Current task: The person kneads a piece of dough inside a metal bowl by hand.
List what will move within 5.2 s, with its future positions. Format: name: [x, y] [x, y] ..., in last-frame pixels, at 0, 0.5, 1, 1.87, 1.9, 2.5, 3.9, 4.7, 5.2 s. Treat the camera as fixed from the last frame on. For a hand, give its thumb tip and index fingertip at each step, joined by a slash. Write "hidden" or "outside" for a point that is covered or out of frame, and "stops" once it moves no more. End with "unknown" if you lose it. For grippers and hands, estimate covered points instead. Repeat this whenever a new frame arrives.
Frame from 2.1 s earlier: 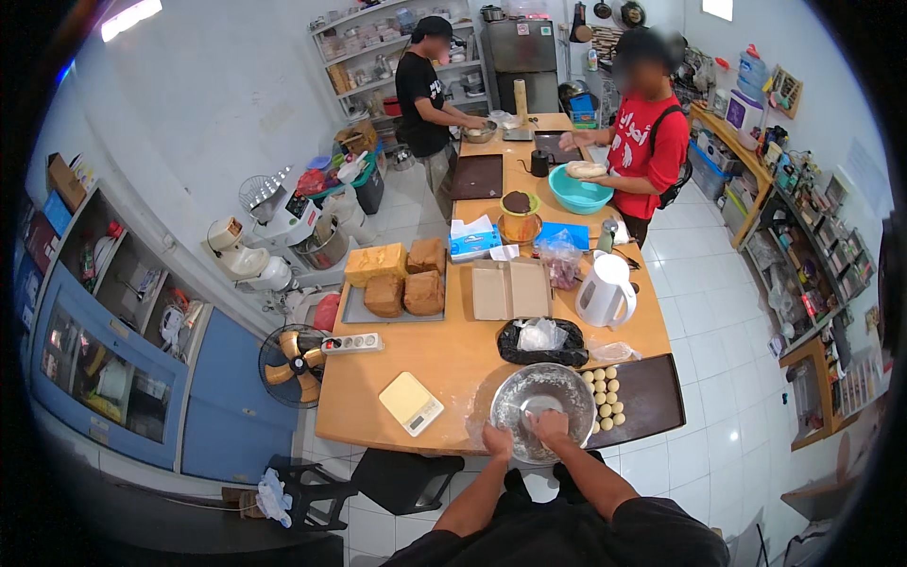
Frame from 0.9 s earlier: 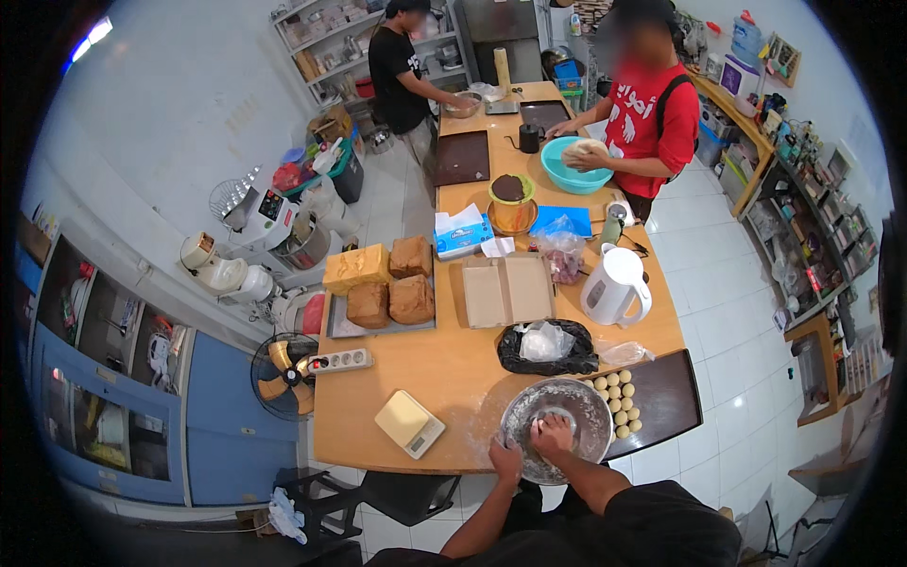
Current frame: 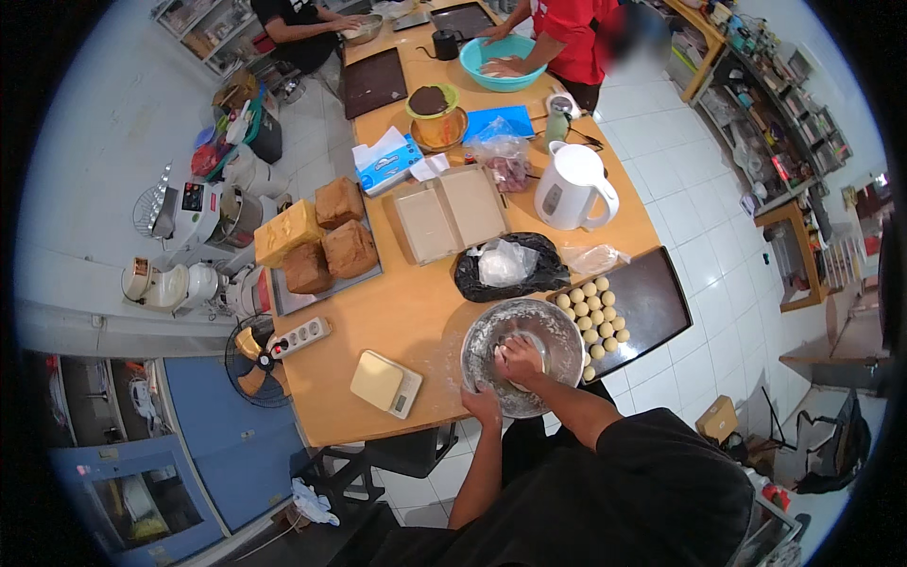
large floury metal bowl: [522, 356] [522, 356] [520, 352] [497, 348] [493, 348] [504, 345] [516, 359] [508, 346] [516, 348]
right hand: [498, 353]/[503, 355] [500, 352]/[504, 352] [495, 353]/[501, 350] [500, 382]/[506, 371] [499, 383]/[504, 371] [499, 366]/[499, 363] [478, 368]/[485, 367] [509, 360]/[519, 346] [486, 356]/[494, 355]

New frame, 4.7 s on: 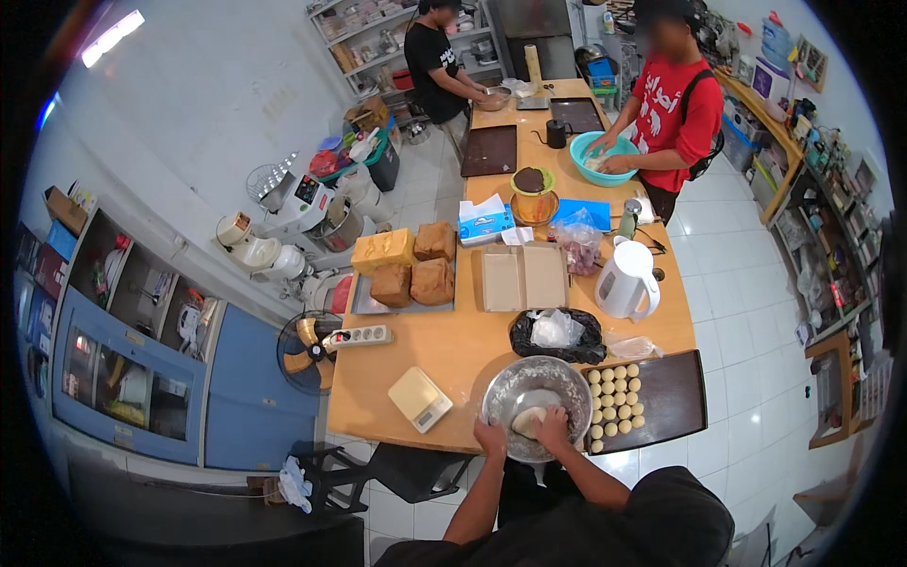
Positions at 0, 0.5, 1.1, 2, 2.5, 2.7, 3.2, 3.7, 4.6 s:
piece of pale dough: [531, 421] [526, 418] [540, 419] [537, 415] [533, 417] [533, 420] [538, 428] [534, 433] [546, 403]
right hand: [533, 418]/[546, 408] [514, 405]/[521, 407] [530, 405]/[536, 419] [513, 388]/[516, 392] [518, 409]/[527, 404] [522, 415]/[531, 407] [527, 420]/[534, 417] [519, 424]/[528, 430] [529, 396]/[533, 395]

